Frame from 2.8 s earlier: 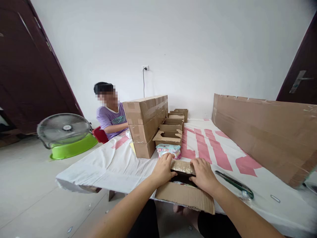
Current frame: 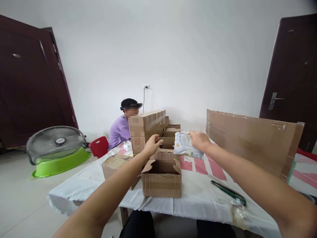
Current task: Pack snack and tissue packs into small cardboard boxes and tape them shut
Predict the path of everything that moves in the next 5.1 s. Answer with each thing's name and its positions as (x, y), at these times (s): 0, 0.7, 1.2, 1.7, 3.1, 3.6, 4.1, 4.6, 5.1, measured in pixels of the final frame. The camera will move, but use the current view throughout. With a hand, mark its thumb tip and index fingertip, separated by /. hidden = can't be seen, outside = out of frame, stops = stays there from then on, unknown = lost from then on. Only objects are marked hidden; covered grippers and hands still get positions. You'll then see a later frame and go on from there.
small open cardboard box: (162, 177) (162, 177) (162, 177) (164, 167) (169, 150) stops
white and yellow snack packet: (188, 145) (190, 157) (158, 192) (160, 181) (167, 157) stops
small cardboard box with glossy tape: (119, 169) (119, 169) (119, 169) (119, 169) (119, 169) (119, 169) (143, 179) (165, 189) (183, 183)
small open cardboard box: (166, 155) (166, 155) (166, 155) (170, 145) (171, 140) stops
left hand: (163, 142)/(160, 136) (183, 160)/(178, 155) (153, 194)/(150, 191) (156, 178)/(153, 175) (167, 166)/(164, 155) (167, 202)/(167, 188) unknown
right hand: (192, 137)/(188, 137) (204, 166)/(200, 160) (193, 190)/(192, 191) (189, 192)/(188, 194) unknown

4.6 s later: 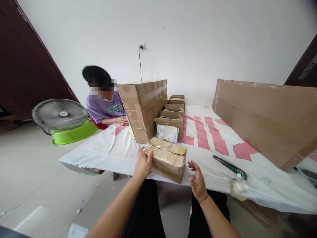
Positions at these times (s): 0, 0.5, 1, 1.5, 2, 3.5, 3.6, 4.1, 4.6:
small cardboard box with glossy tape: (166, 161) (184, 157) (187, 160) (186, 157) (186, 157) (184, 157) stops
green and black utility knife: (231, 167) (231, 167) (231, 167) (230, 163) (176, 141) (218, 168) (218, 168) hidden hidden
left hand: (151, 151)/(144, 147) (164, 149)/(162, 148) (161, 149)/(163, 144) (162, 149)/(164, 145) (162, 149)/(164, 145) (160, 150)/(164, 151) stops
right hand: (190, 177)/(191, 161) (202, 170)/(202, 162) (208, 163)/(205, 158) (229, 164)/(228, 161) (183, 140)/(177, 139) (217, 145)/(218, 144) (205, 144)/(204, 142) (181, 145)/(180, 140) (183, 151)/(180, 155)

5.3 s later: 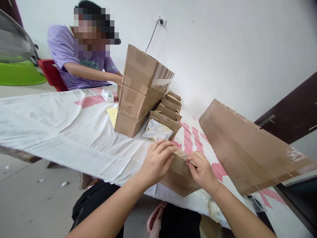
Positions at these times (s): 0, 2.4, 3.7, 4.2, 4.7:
small cardboard box with glossy tape: (179, 173) (181, 172) (181, 175) (161, 145) (162, 148)
purple tissue pack: hidden (178, 166) (177, 170) (216, 148) (211, 151)
left hand: (172, 155)/(178, 149) (154, 160)/(155, 161) (162, 181)/(160, 151) (147, 155)/(143, 135) (206, 136)/(195, 127)

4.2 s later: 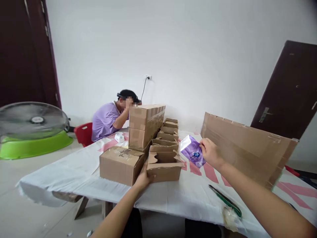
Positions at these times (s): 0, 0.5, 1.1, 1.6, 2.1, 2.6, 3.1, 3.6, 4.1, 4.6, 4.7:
small cardboard box with glossy tape: (164, 165) (163, 165) (163, 165) (163, 165) (163, 165) (163, 157) (162, 150) stops
purple tissue pack: (193, 151) (184, 152) (186, 178) (154, 180) (156, 181) (158, 171) (160, 160) (158, 161) (160, 159) stops
small cardboard box with black writing: (122, 164) (122, 164) (122, 164) (122, 164) (122, 164) (122, 164) (122, 164) (122, 164) (122, 164) (163, 180) (170, 181)
left hand: (155, 176)/(149, 160) (184, 145)/(179, 141) (184, 184)/(175, 161) (148, 182)/(147, 168) (154, 189)/(155, 175) (159, 180)/(164, 168) (161, 167)/(164, 156) (159, 175)/(159, 161) (112, 166)/(107, 163) (147, 178)/(142, 170) (155, 180)/(149, 171)
right hand: (202, 145)/(199, 147) (193, 148)/(190, 150) (196, 182)/(197, 172) (173, 197)/(170, 189) (173, 198)/(170, 196) (172, 198)/(170, 197) (172, 199)/(170, 198) (173, 196)/(170, 199) (172, 195)/(170, 199) (189, 187)/(187, 179) (193, 187)/(189, 179)

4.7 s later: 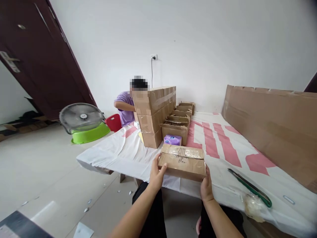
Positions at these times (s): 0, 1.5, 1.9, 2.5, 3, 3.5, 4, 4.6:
green and black utility knife: (252, 188) (240, 177) (230, 152) (189, 145) (245, 174) (233, 184) stops
left hand: (164, 162)/(159, 153) (166, 155)/(169, 154) (167, 156)/(166, 151) (167, 155)/(168, 151) (167, 158)/(173, 156) (169, 159)/(174, 159) (167, 156)/(173, 162) (168, 155)/(172, 163)
right hand: (207, 170)/(203, 162) (243, 180)/(242, 176) (228, 155)/(229, 149) (189, 147)/(183, 148) (247, 179)/(240, 171) (212, 149)/(212, 150) (180, 154)/(178, 157) (214, 147)/(215, 149)

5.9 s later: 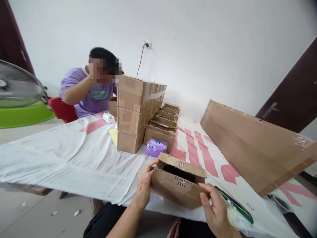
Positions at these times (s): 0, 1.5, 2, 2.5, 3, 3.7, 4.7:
small cardboard box with black writing: (178, 182) (181, 179) (183, 180) (184, 178) (181, 204) (182, 210) (182, 209)
teal snack packet: hidden (179, 179) (183, 179) (186, 179) (184, 197) (185, 203) (182, 201)
left hand: (149, 172)/(161, 167) (166, 196)/(161, 159) (168, 192)/(163, 160) (159, 191)/(163, 163) (156, 186)/(156, 166) (158, 186)/(160, 183) (157, 185)/(161, 182)
right hand: (203, 194)/(199, 185) (187, 190)/(186, 182) (198, 180)/(198, 172) (201, 176)/(204, 168) (203, 205)/(210, 187) (218, 206)/(221, 192) (200, 197)/(198, 191)

